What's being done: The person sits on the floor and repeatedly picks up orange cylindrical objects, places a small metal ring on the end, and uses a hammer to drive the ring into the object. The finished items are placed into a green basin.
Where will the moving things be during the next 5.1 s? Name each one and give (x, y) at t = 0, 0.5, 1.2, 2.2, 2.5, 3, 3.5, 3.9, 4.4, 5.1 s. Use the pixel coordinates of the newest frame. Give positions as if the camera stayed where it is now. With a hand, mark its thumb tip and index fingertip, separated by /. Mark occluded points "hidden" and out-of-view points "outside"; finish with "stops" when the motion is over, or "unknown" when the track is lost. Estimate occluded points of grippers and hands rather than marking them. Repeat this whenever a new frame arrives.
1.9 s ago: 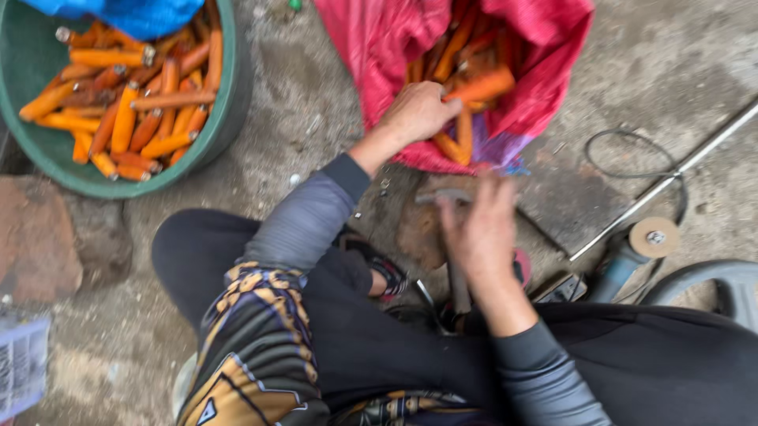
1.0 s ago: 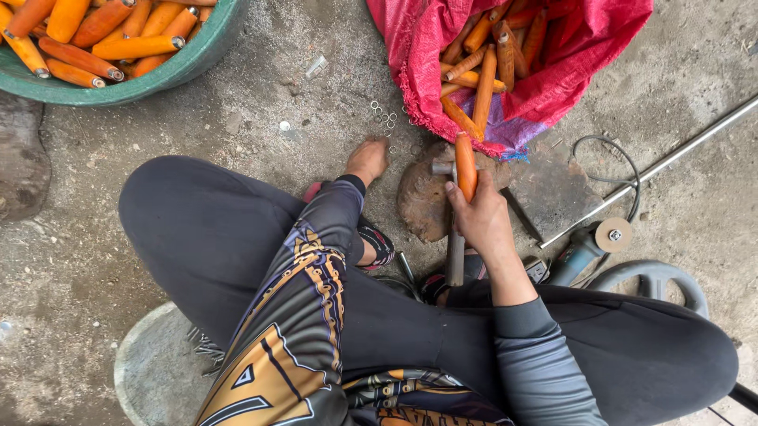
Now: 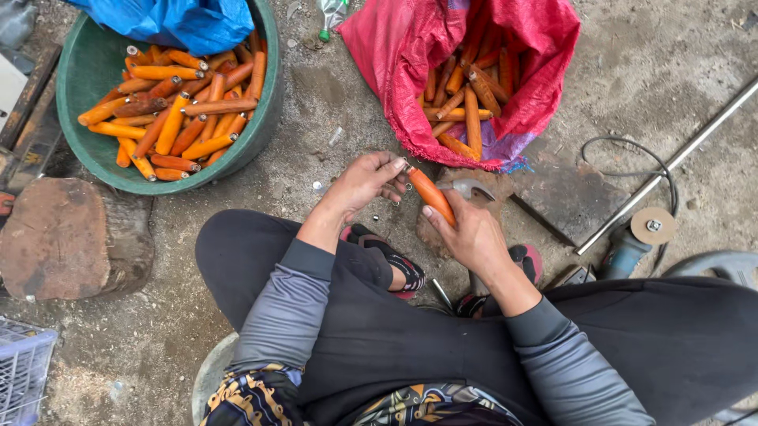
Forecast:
claw hammer: (474, 219) (474, 219) (469, 228) (486, 207) (482, 217) (501, 212) (500, 214) (516, 202) stops
dark orange wooden handle: (431, 196) (439, 206) (415, 163) (451, 192) hidden hidden hidden (438, 211) (447, 201) (449, 189)
small metal ring: (404, 164) (411, 159) (421, 152) (468, 185) hidden hidden hidden (469, 171) (472, 160) (468, 182)
left hand: (402, 162)/(409, 172) (417, 173)/(419, 179) (446, 156)/(433, 163) (478, 194)/(480, 174) (481, 198)/(482, 177) (481, 200)/(483, 179) (480, 198)/(482, 183) (481, 193)/(473, 168) (473, 173)/(484, 169) (483, 193)/(465, 193)
right hand: (426, 211)/(439, 191) (435, 219)/(450, 196) (454, 232)/(485, 218) (469, 239)/(495, 243) (469, 235)/(495, 235) (471, 237)/(500, 234) (468, 237)/(496, 236) (492, 213)/(500, 226) (495, 205)/(499, 222) (484, 229)/(502, 239)

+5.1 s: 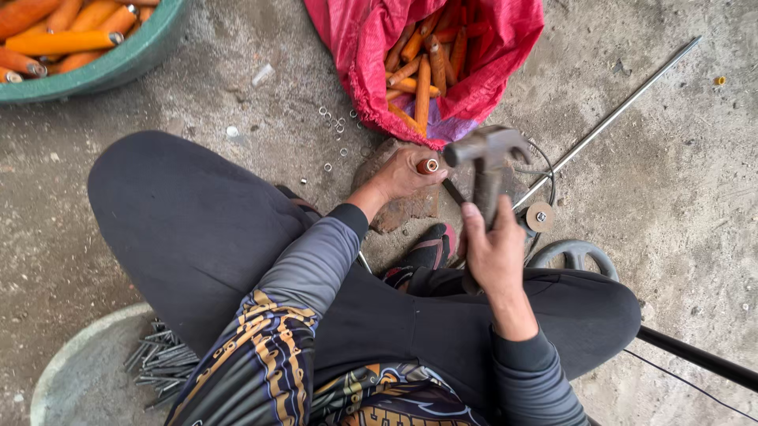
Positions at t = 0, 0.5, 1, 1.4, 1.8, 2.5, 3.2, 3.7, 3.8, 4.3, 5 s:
claw hammer: (486, 189) (463, 195) (468, 192) (445, 199) (480, 181) (428, 220) (413, 202) (412, 195) (412, 198) (420, 189) (422, 192)
dark orange wooden handle: (426, 167) hidden hidden hidden (425, 157) (425, 164) (204, 41) outside stops
red woven sack: (426, 62) (426, 62) (426, 62) (426, 62) (426, 62) (426, 62) (426, 62) (426, 62) (426, 62) (426, 62) (460, 37)
small metal ring: (432, 164) hidden hidden hidden (431, 154) (457, 111) (123, 29) hidden hidden hidden hidden
left hand: (445, 177)/(426, 175) (441, 178)/(436, 170) (443, 179)/(439, 170) (440, 180)/(445, 163) (446, 164)/(440, 153) (470, 138)/(468, 108) (150, 16)/(156, 18) (235, 54)/(225, 47) (263, 84)/(255, 77) (400, 91)/(395, 82) (349, 93)/(346, 59)
right hand: (469, 208)/(478, 220) (450, 216)/(468, 226) (454, 213)/(472, 220) (433, 213)/(457, 216) (467, 185)/(470, 198) (419, 201)/(425, 210) (400, 197)/(415, 189) (393, 195)/(408, 179) (392, 200)/(407, 187) (392, 202)/(403, 195) (392, 202)/(401, 191)

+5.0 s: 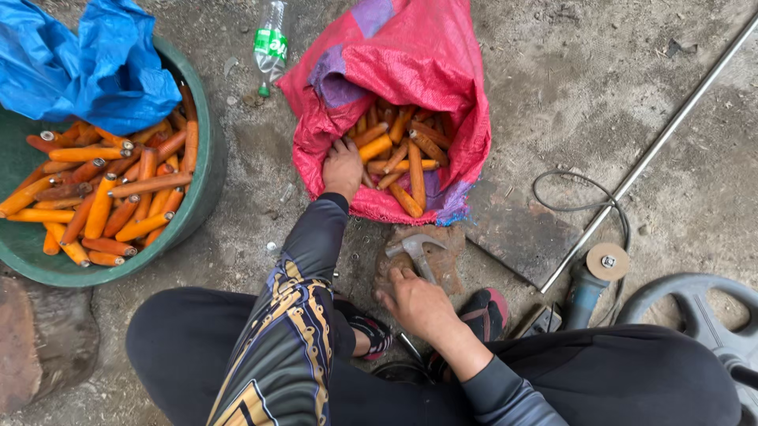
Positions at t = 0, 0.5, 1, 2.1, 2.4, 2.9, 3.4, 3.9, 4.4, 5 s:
claw hammer: (423, 265) (416, 261) (407, 266) stops
bright orange wooden handle: (374, 148) (366, 144) (382, 251) (381, 266) (378, 267) (375, 268) (376, 271) (376, 271) (382, 272) (386, 264)
red woven sack: (393, 112) (392, 145) stops
left hand: (356, 155)/(343, 125) (359, 170)/(354, 169) (370, 229)/(364, 247) (347, 220)/(349, 201) (356, 207)/(361, 195) (342, 221)/(357, 202) (294, 210)/(292, 198) (320, 223)/(324, 203) (322, 215)/(317, 202) (325, 204)/(321, 196)
right hand: (380, 292)/(396, 272) (374, 294)/(389, 273) (372, 270)/(392, 233) (374, 286)/(390, 259) (372, 287)/(390, 265) (367, 289)/(383, 264) (367, 291)/(384, 267) (367, 290)/(384, 267) (374, 289)/(391, 268) (382, 285)/(399, 263)

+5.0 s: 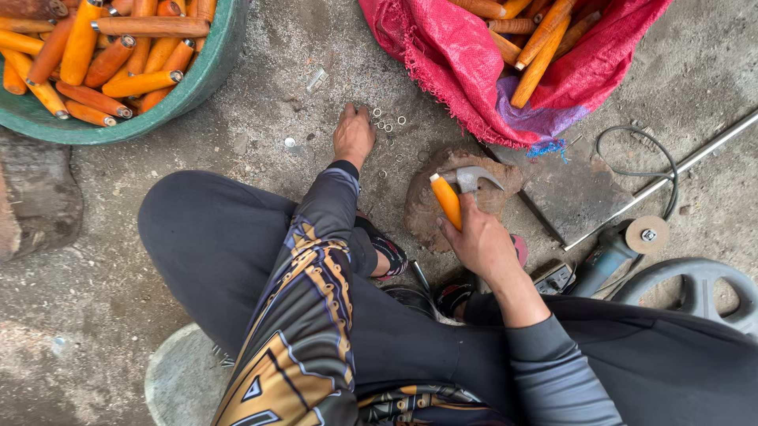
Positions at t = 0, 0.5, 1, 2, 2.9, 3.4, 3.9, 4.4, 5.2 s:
claw hammer: (471, 199) (471, 199) (471, 199) (471, 199) (572, 249) (531, 243) (535, 245) (535, 240) (572, 252)
bright orange wooden handle: (447, 201) (461, 202) (473, 221) (486, 224) (504, 209) (501, 209) (499, 211) (500, 210) (476, 216)
small metal ring: hidden (412, 123) (448, 187) (482, 188) (513, 206) hidden hidden hidden (507, 178)
left hand: (368, 125)/(366, 115) (404, 120)/(414, 127) (447, 175)/(448, 178) (502, 233)/(500, 203) (533, 201)/(525, 180) (529, 201)/(537, 171) (526, 199)/(526, 166) (527, 201)/(529, 167) (531, 185)/(527, 157)
right hand: (441, 222)/(463, 203) (443, 216)/(463, 184) (462, 238)/(485, 200) (458, 230)/(492, 197) (547, 268)/(561, 271) (517, 260)/(547, 263) (520, 263)/(549, 270) (520, 263)/(553, 267) (549, 256)/(556, 268)

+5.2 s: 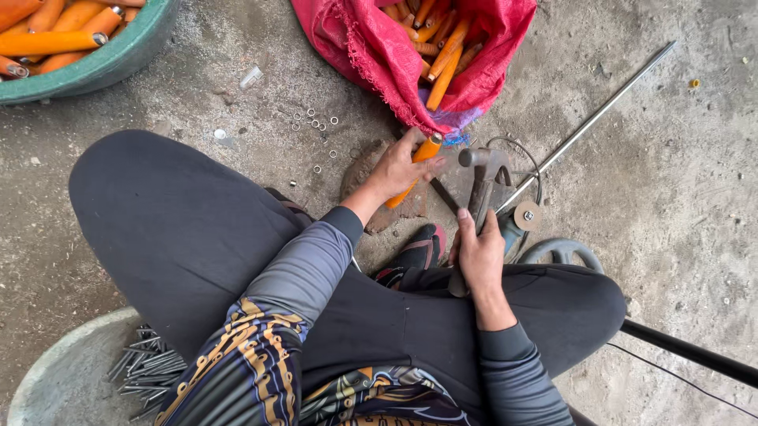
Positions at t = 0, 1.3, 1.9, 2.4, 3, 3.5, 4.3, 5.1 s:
claw hammer: (477, 201) (444, 191) (455, 206) (410, 200) (408, 192) (406, 186) (409, 185) (419, 191)
bright orange wooden handle: (413, 172) hidden (422, 173) (389, 139) outside stops
small metal ring: (437, 137) hidden (441, 123) (353, 108) outside stops
left hand: (442, 159)/(435, 141) (439, 178)/(446, 155) (437, 149)/(430, 139) (360, 112)/(358, 113) (230, 83)/(227, 80) (289, 171)/(281, 172) (330, 154)/(322, 134) outside/(363, 7)
right hand: (462, 208)/(466, 220) (441, 206)/(461, 208) (444, 197)/(444, 211) (402, 209)/(423, 200) (396, 192)/(411, 178) (401, 194)/(410, 184) stops

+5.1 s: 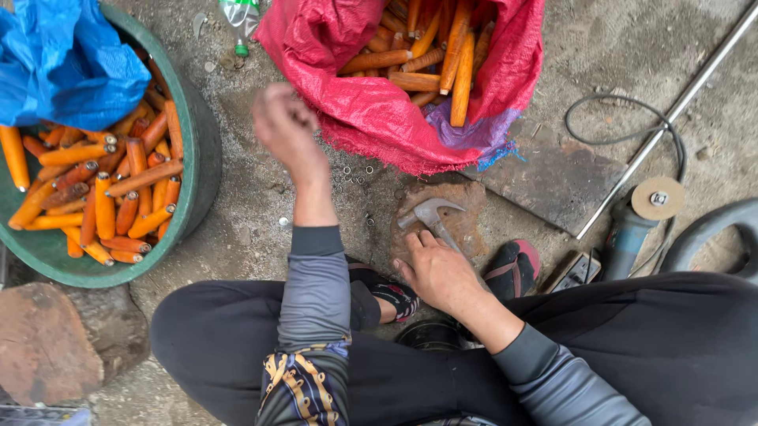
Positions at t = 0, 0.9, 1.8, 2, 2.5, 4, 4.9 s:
claw hammer: (443, 237) (430, 214) (430, 214) (430, 214) (430, 214) (430, 214) (473, 224)
grained orange wooden handle: (377, 60) (384, 206) (362, 227) (360, 230) (359, 233) (364, 233) (423, 189)
small metal ring: hidden hidden (314, 200) (311, 204) (308, 207) (326, 210) (423, 186)
left hand: (278, 97)/(293, 101) (371, 195)/(374, 184) (301, 185)/(307, 169) (300, 186)/(307, 170) (298, 188)/(307, 172) (292, 224)/(330, 207) (440, 198)/(429, 192)
right hand: (400, 265)/(413, 244) (393, 243)/(409, 203) (367, 264)/(390, 242) (363, 267)/(388, 243) (365, 270)/(389, 244) (373, 261)/(381, 221) (449, 250)/(470, 259)

